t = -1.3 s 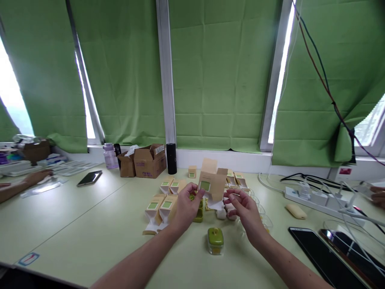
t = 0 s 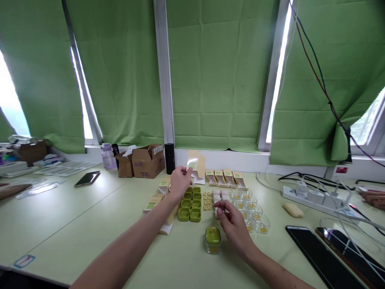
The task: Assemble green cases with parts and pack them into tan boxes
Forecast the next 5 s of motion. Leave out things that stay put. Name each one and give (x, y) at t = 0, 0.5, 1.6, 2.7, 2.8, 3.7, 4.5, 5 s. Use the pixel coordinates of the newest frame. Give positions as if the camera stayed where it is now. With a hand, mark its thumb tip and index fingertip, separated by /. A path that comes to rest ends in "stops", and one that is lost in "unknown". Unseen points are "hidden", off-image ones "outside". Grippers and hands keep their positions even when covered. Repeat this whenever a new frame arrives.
tan cardboard box: (195, 167) hidden (203, 177) stops
green case cap: (213, 235) (213, 235) (213, 235) (214, 230) (214, 223) (214, 201) (212, 202) (206, 196)
clear plastic case base: (213, 247) (213, 247) (213, 247) (215, 243) (215, 235) (219, 208) stops
small yellow ring loop: (213, 230) (213, 230) (213, 230) (215, 224) (214, 217) (210, 195) (204, 194) (200, 193)
right hand: (215, 207)/(213, 209) (215, 207)/(214, 209) (214, 207)/(213, 208) (218, 203)/(218, 207) (217, 203)/(217, 206) (224, 198)/(216, 204) (215, 212)/(219, 193) (218, 213)/(220, 193)

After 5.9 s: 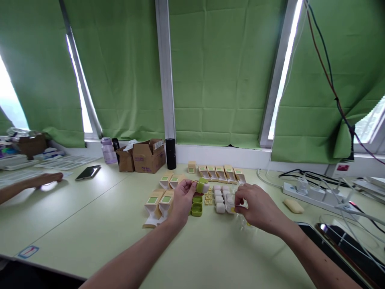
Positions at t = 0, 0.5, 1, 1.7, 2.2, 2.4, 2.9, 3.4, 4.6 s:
green case cap: (200, 187) (200, 187) (200, 186) (200, 187) (200, 191) (203, 193) (215, 192) (216, 193) (212, 195)
clear plastic case base: (235, 204) (265, 230) (268, 235) (268, 235) (271, 234) stops
white rounded insert: (205, 189) (205, 189) (205, 188) (205, 188) (206, 190) (209, 193) (221, 193) (221, 196) (218, 197)
left hand: (199, 181)/(196, 186) (200, 181)/(196, 187) (199, 182)/(196, 187) (199, 182)/(195, 188) (202, 189)/(198, 192) (204, 191)/(199, 195) (202, 184)/(204, 198) (204, 184)/(202, 188) (215, 199)/(215, 190)
right hand: (239, 207)/(239, 211) (275, 230)/(272, 240) (284, 237)/(281, 244) (279, 234)/(272, 234) (228, 195)/(216, 185) (219, 199)/(207, 189) (218, 197)/(215, 191) (219, 197)/(217, 194) (221, 203)/(217, 191)

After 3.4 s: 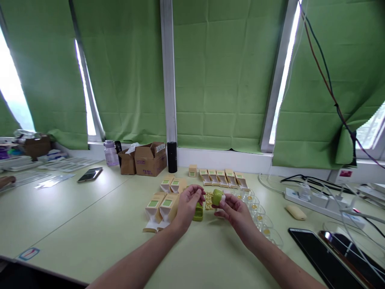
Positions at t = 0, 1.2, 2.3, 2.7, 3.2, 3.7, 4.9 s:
green case cap: (217, 197) (214, 199) (213, 202) (213, 203) (213, 202) (213, 201) (207, 191)
white rounded insert: (223, 200) (219, 202) (219, 204) (219, 205) (219, 202) (221, 200) (232, 191)
left hand: (205, 188)/(203, 192) (217, 203)/(217, 194) (218, 206)/(219, 198) (216, 206)/(220, 197) (216, 204)/(219, 196) (219, 209)/(217, 196) (208, 193)/(203, 184)
right hand: (221, 201)/(218, 198) (223, 207)/(218, 195) (221, 209)/(214, 198) (222, 208)/(214, 198) (221, 206)/(215, 196) (222, 205)/(217, 196) (237, 188)/(230, 189)

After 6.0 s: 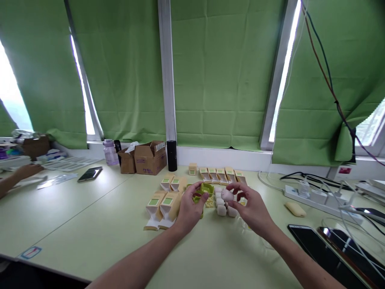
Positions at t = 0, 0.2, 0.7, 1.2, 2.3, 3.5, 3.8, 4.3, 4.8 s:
green case cap: (207, 189) (207, 190) (207, 190) (207, 190) (216, 197) (220, 198) stops
white rounded insert: (227, 195) (231, 207) (233, 219) (233, 219) hidden hidden hidden hidden hidden
left hand: (207, 192)/(204, 183) (208, 192)/(204, 183) (208, 192)/(204, 183) (209, 194)/(205, 184) (220, 205)/(210, 198) (213, 199)/(211, 192) (213, 201)/(213, 194) (212, 200)/(214, 198) (211, 200)/(212, 202)
right hand: (230, 201)/(227, 191) (238, 211)/(229, 204) (244, 222)/(234, 222) (246, 223)/(232, 219) (216, 204)/(218, 191) (219, 204)/(221, 193) (220, 206)/(221, 193) (220, 207)/(219, 193) (219, 208)/(217, 193)

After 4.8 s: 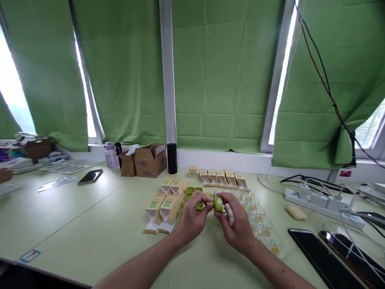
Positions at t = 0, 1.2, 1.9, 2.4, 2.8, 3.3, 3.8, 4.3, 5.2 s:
green case cap: (218, 204) (218, 207) (219, 201) (217, 202) (215, 205) (217, 209) (217, 208) (217, 206) (204, 190)
left hand: (211, 204)/(211, 205) (215, 206)/(212, 211) (213, 209)/(213, 191) (218, 210)/(217, 194) (215, 210)/(215, 197) (213, 211)/(219, 201) (212, 210)/(219, 200) (211, 209)/(218, 199) (203, 196)/(202, 183)
right hand: (218, 211)/(216, 196) (219, 213)/(215, 198) (221, 207)/(218, 190) (223, 210)/(220, 194) (225, 207)/(217, 201) (224, 205)/(218, 208) (224, 206)/(219, 212) (223, 208)/(219, 214) (219, 211)/(215, 216)

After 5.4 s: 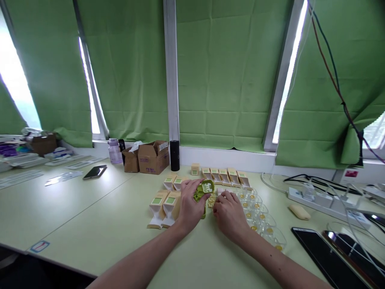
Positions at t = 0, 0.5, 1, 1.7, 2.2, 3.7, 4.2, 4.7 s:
green case cap: (207, 187) (208, 187) (208, 184) (206, 187) (206, 191) (201, 223) stops
left hand: (206, 192)/(205, 180) (206, 192)/(205, 180) (207, 187)/(204, 186) (202, 183)/(203, 190) (208, 196)/(204, 203) (190, 195)/(194, 193) (198, 175)/(197, 168) (200, 175)/(198, 170)
right hand: (220, 211)/(216, 214) (217, 211)/(216, 210) (209, 241)/(211, 244) stops

